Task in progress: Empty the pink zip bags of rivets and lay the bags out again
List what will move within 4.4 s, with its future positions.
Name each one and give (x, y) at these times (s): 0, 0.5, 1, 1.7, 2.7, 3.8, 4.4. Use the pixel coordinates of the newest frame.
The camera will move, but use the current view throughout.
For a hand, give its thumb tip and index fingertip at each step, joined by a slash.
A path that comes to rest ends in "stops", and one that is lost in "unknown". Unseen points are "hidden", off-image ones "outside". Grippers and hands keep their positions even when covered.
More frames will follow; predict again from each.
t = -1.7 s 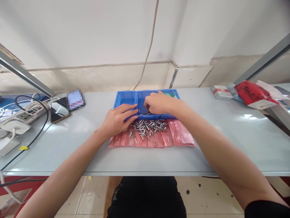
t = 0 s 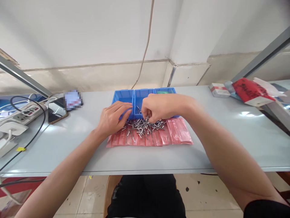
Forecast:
small bunch of silver rivets: (140, 111) (140, 111) (142, 111) (141, 111) (139, 107) (132, 118) hidden
right hand: (154, 119)/(151, 123) (144, 112)/(142, 110) (148, 109)/(143, 112) (149, 110)/(143, 113) (142, 113)/(139, 112) (138, 119)/(132, 119) (149, 110)/(146, 116)

